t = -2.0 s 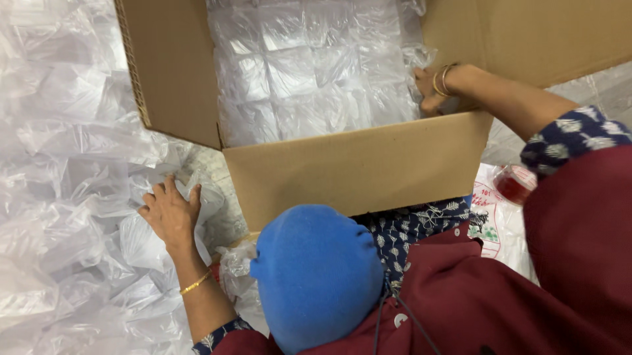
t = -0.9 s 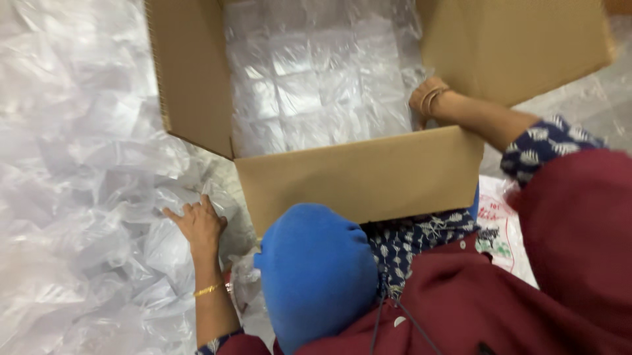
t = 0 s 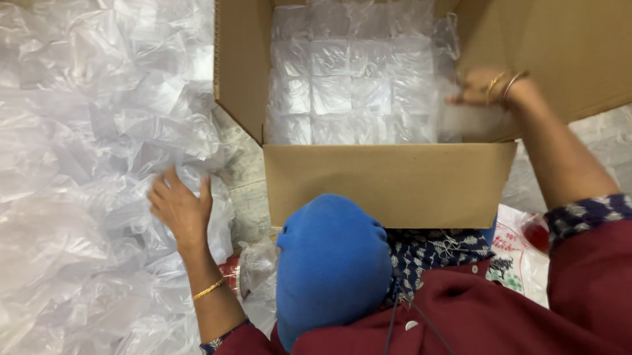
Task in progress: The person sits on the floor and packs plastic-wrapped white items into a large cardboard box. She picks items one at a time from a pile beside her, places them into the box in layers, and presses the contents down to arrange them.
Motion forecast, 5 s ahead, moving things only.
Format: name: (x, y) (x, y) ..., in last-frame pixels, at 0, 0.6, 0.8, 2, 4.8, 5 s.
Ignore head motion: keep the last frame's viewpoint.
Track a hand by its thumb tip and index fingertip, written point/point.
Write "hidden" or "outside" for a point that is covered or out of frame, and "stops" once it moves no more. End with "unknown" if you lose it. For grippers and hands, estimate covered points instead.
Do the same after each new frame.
plastic-wrapped white item: (469, 116) (454, 121) (470, 114) (456, 127) stops
plastic-wrapped white item: (196, 209) (199, 199) (190, 201) (456, 80) (451, 94) (451, 94)
plastic-wrapped white item: (193, 138) (193, 138) (193, 138) (192, 135) (451, 50) hidden
left hand: (208, 178)/(171, 164) (228, 195)/(174, 184) (216, 193)/(156, 187) (209, 131)/(172, 113) (339, 124)/(323, 91) (338, 126)/(323, 95)
right hand: (445, 102)/(471, 102) (422, 107)/(437, 90) (459, 130)/(446, 102) (449, 62)/(460, 53) unknown

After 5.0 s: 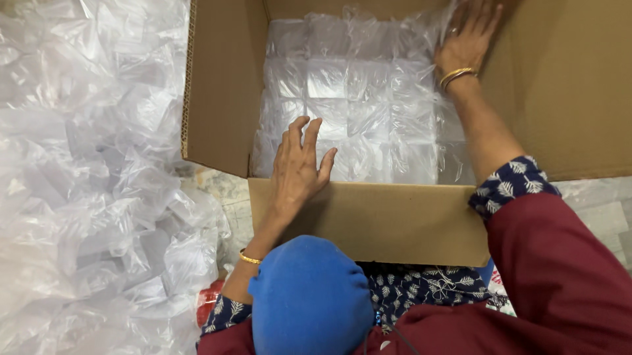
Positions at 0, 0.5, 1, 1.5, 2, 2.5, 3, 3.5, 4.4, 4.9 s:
plastic-wrapped white item: (442, 35) (439, 43) (450, 39) (462, 34) (448, 41) stops
plastic-wrapped white item: hidden hidden hidden (163, 172) (207, 178) (347, 76) (307, 120) (299, 129) (275, 155) (275, 155)
plastic-wrapped white item: hidden hidden hidden hidden hidden hidden (264, 200) (263, 170) (226, 142) (226, 142)
plastic-wrapped white item: hidden hidden hidden (177, 147) (177, 147) (177, 147) (177, 147) (177, 147) (197, 145) (316, 38)
left hand: (332, 151)/(317, 120) (330, 153)/(319, 129) (298, 165)/(287, 155) (191, 164)/(144, 153) (234, 185)/(183, 174) (261, 181)/(212, 159) (280, 201)/(256, 180) (281, 197)/(228, 185) (221, 152)/(171, 128) (213, 120)/(155, 84)
right hand: (444, 16)/outside (422, 45)/(451, 23) (425, 50)/(458, 15) (430, 69)/(444, 38) (384, 100)/(383, 58) (340, 90)/(356, 63) (302, 140)/(306, 104) (321, 147)/(323, 106) (296, 107)/(300, 64) (351, 27)/outside

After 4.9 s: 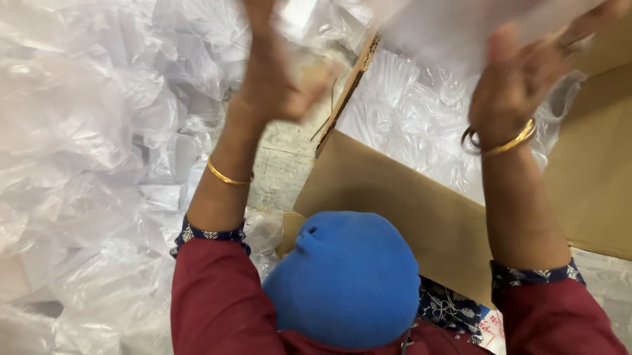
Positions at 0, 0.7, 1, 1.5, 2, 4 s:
plastic-wrapped white item: (469, 28) (410, 65) (409, 62) (405, 60) (402, 57) hidden
plastic-wrapped white item: hidden (256, 58) (258, 49) (267, 108) (256, 99) (413, 30)
left hand: (317, 59)/outside (273, 89)/(255, 44) (273, 81)/(250, 39) (280, 134)/(258, 110) (236, 128)/(212, 103) (189, 110)/(182, 108)
right hand: (506, 34)/outside (382, 54)/(406, 16) (374, 72)/(390, 29) (377, 76)/(389, 34) (377, 67)/(394, 27) (387, 26)/outside

